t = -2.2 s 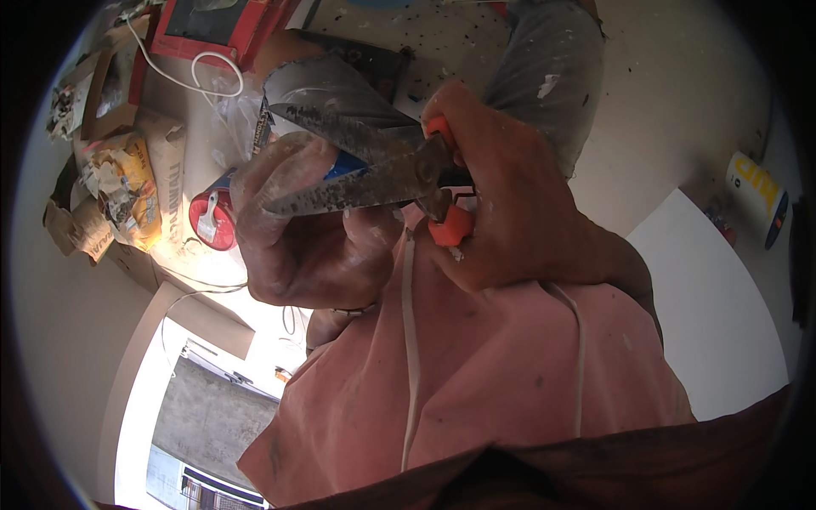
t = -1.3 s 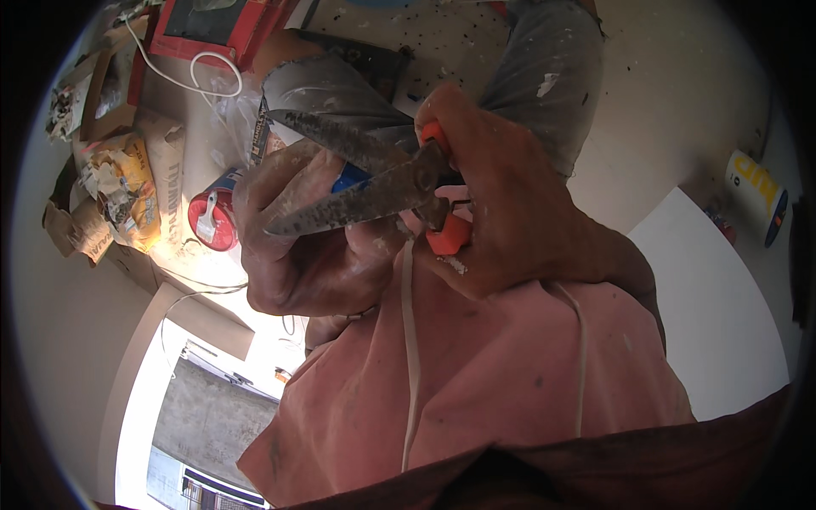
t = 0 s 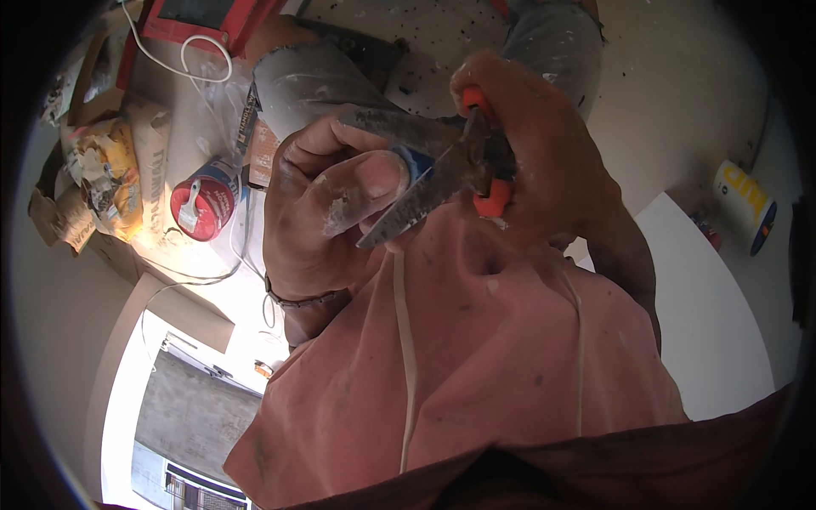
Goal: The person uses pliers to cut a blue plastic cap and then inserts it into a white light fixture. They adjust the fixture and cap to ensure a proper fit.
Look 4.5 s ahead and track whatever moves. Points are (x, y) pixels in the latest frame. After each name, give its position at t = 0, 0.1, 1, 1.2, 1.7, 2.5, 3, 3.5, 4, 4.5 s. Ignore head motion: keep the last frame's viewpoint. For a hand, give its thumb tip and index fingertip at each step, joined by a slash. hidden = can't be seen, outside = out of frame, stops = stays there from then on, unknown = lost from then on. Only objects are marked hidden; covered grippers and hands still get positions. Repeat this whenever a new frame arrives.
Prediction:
metal snips with orange handles: (464, 156) (464, 155) (456, 156) (486, 119) (463, 141) (454, 152) (451, 138) (453, 143) (449, 147) (448, 134)
small blue plastic cap: (413, 166) (413, 165) (414, 151) (414, 147) (418, 157) (412, 150) (407, 146) (421, 157) (423, 164) (400, 144)
left hand: (346, 163)/(373, 143) (348, 161)/(373, 145) (345, 178)/(400, 124) (355, 157)/(417, 105) (369, 172)/(380, 121) (358, 184)/(379, 133) (352, 151)/(378, 109) (354, 158)/(373, 130) (367, 166)/(396, 128) (334, 159)/(371, 118)
right hand: (476, 174)/(462, 102) (475, 176)/(462, 103) (460, 163)/(459, 117) (447, 176)/(445, 114) (466, 165)/(459, 94) (456, 156)/(457, 114) (444, 170)/(445, 100) (465, 136)/(458, 102) (441, 166)/(441, 131) (439, 154)/(445, 95)

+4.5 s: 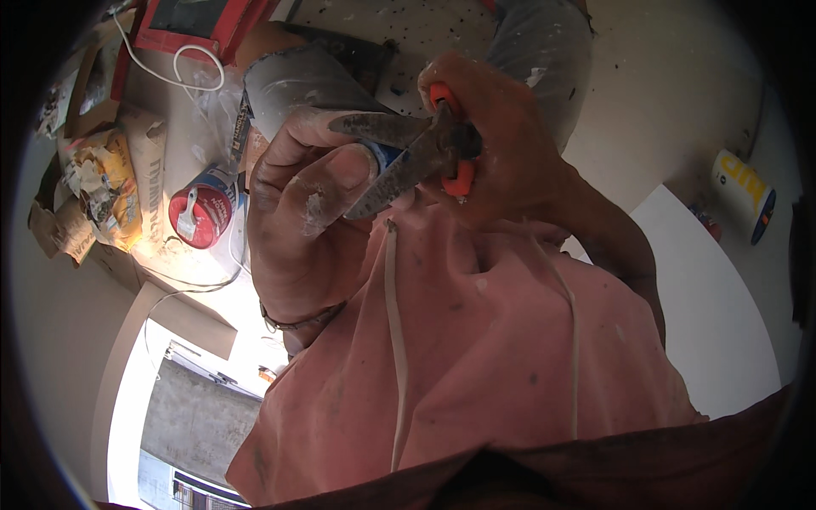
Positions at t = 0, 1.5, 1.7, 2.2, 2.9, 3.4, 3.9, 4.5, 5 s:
metal snips with orange handles: (436, 142) (432, 141) (430, 141) (426, 140) (424, 134) (420, 134) (422, 132) (475, 95) (442, 116)
small blue plastic cap: (384, 157) (382, 163) (381, 167) (382, 162) (374, 150) (368, 155) (353, 132) (333, 101) (348, 109)
left hand: (319, 176)/(353, 132) (254, 183)/(327, 112) (290, 192)/(330, 121) (308, 186)/(338, 129) (261, 166)/(324, 91) (304, 190)/(334, 128) (313, 185)/(337, 113) (308, 154)/(296, 73) (303, 155)/(305, 78)
right hand: (428, 161)/(431, 102) (427, 161)/(425, 98) (437, 144)/(436, 100) (430, 146)/(432, 103) (434, 150)/(419, 85) (430, 148)/(420, 87) (428, 148)/(432, 110) (425, 154)/(443, 98) (441, 149)/(435, 71)

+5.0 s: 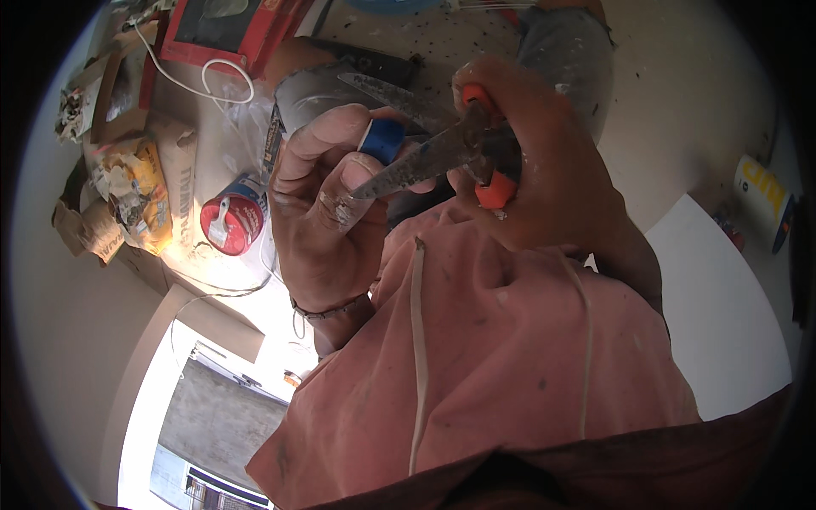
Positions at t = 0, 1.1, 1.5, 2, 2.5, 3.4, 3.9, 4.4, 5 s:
metal snips with orange handles: (468, 140) (452, 164) (447, 173) (473, 162) (454, 169) (450, 144) (446, 154) (449, 163) (449, 169)
small blue plastic cap: (381, 139) (394, 171) (386, 181) (400, 170) (401, 180) (376, 139) (382, 156) (376, 172) (387, 185)
left hand: (341, 181)/(339, 109) (376, 216)/(349, 155) (359, 235)/(344, 162) (378, 212)/(352, 152) (397, 224)/(355, 177) (361, 184)/(327, 105) (379, 204)/(340, 134) (380, 238)/(341, 154) (361, 272)/(330, 168)
right hand: (468, 170)/(460, 98) (471, 201)/(454, 121) (470, 202)/(463, 143) (474, 205)/(459, 129) (469, 190)/(463, 129) (455, 177)/(443, 116) (465, 180)/(462, 119) (464, 188)/(468, 130) (469, 190)/(463, 130)

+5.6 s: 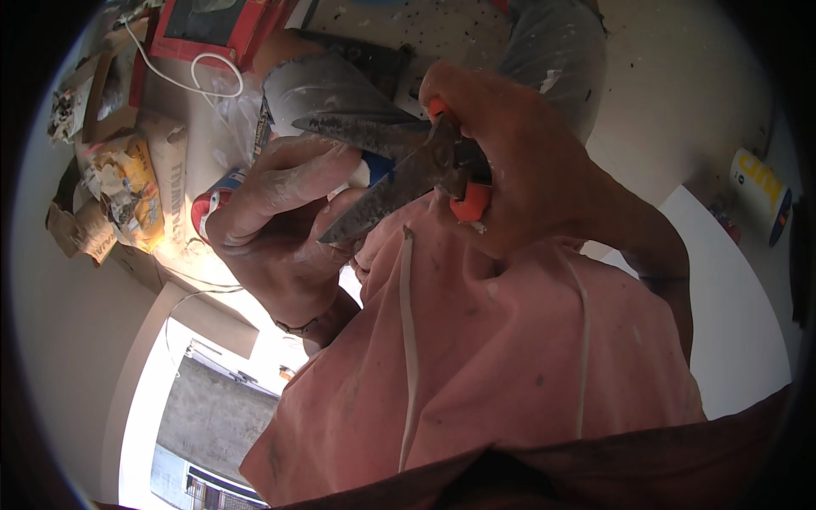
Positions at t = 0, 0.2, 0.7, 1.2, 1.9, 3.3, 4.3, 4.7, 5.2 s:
metal snips with orange handles: (433, 156) (434, 158) (495, 95) (414, 153) (418, 165) (519, 76) (424, 135) (427, 158) (431, 173)
small blue plastic cap: (374, 170) (374, 178) (329, 144) (331, 160) (336, 184) (381, 160) (317, 148) (349, 167) (349, 185)
left hand: (371, 215)/(329, 158) (374, 234)/(332, 170) (298, 188)/(307, 97) (316, 207)/(293, 131) (321, 260)/(304, 153) (346, 186)/(365, 151) (309, 196)/(286, 130) (353, 194)/(315, 150) (349, 233)/(317, 179)
right hand: (455, 184)/(440, 117) (455, 185)/(446, 118) (437, 181)/(452, 136) (410, 185)/(416, 113) (425, 192)/(427, 125) (404, 195)/(402, 77) (422, 173)/(404, 104) (445, 177)/(421, 114) (456, 193)/(440, 141)

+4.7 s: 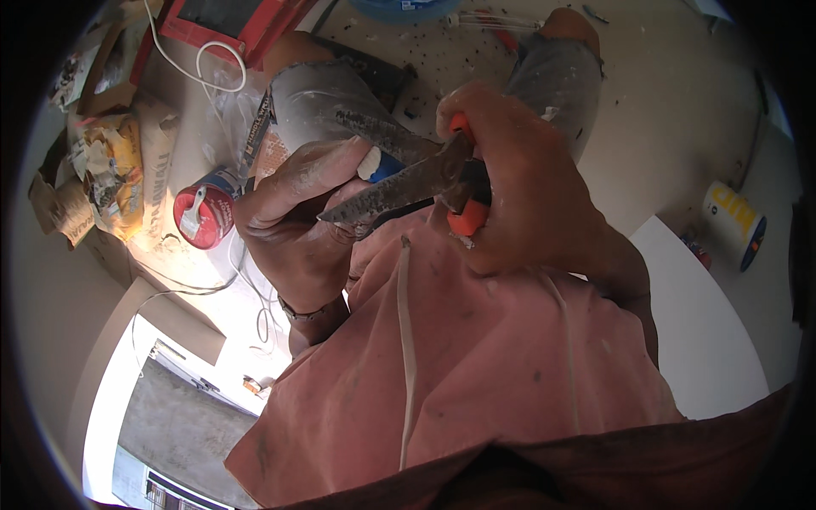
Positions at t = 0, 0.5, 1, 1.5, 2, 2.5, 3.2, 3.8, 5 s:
metal snips with orange handles: (446, 168) (444, 183) (437, 173) (431, 175) (415, 184) (414, 185) (421, 75) (438, 83) (441, 82)
small blue plastic cap: (381, 166) (386, 181) (391, 163) (387, 177) (381, 186) (355, 160) (316, 122) hidden (366, 61)
left hand: (379, 192)/(351, 144) (378, 226)/(356, 170) (380, 204)/(353, 143) (381, 211)/(350, 156) (382, 217)/(351, 170) (357, 221)/(341, 172) (275, 156)/(309, 95) (269, 121)/(293, 117) (346, 98)/(352, 21)
right hand: (457, 188)/(451, 128) (463, 204)/(462, 154) (446, 197)/(444, 139) (445, 205)/(435, 131) (430, 210)/(425, 134) (434, 204)/(450, 159) (417, 88)/(437, 64) (435, 78)/(447, 78) (511, 68)/(522, 74)

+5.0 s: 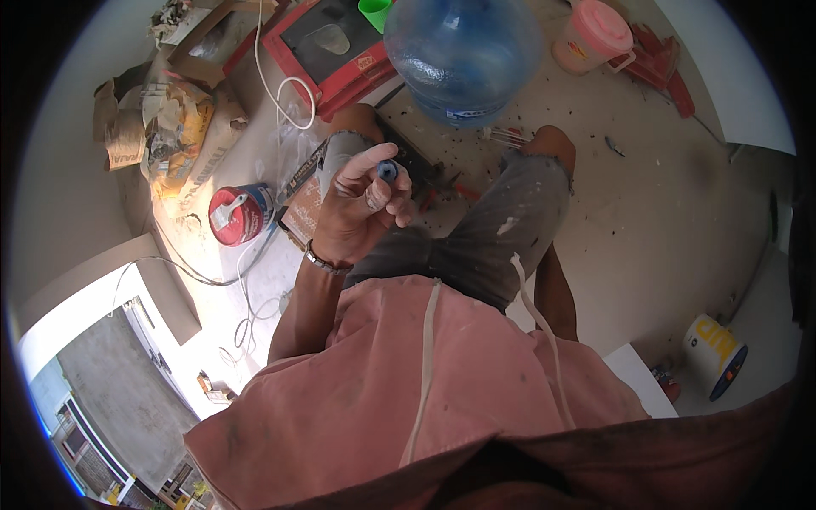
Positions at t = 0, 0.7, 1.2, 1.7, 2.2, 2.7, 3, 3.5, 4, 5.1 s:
small blue plastic cap: (388, 171) (376, 181) (394, 169) (371, 135) (366, 157) (380, 174) (391, 183) (419, 208) hidden hidden
white wire paint roller frame: (507, 136) (508, 131) (618, 110) (429, 83) (434, 111) (511, 121) (493, 114) (403, 117) (281, 151) (316, 219)
left hand: (370, 190)/(388, 141) (355, 190)/(382, 170) (365, 181)/(388, 150) (372, 167)/(340, 131) (378, 184)/(330, 152) (386, 206)/(341, 159) (384, 230)/(359, 171) (401, 160)/(325, 83) (265, 166)/(229, 141) (331, 219)/(287, 223)
right hand: (525, 186)/(534, 193) (537, 192)/(546, 199) (629, 204)/(621, 205) (556, 201)/(546, 191) (552, 206)/(542, 192) (547, 207)/(538, 193) (523, 203)/(516, 195) (430, 235)/(418, 247) (379, 237)/(393, 260) (479, 146)/(487, 144)

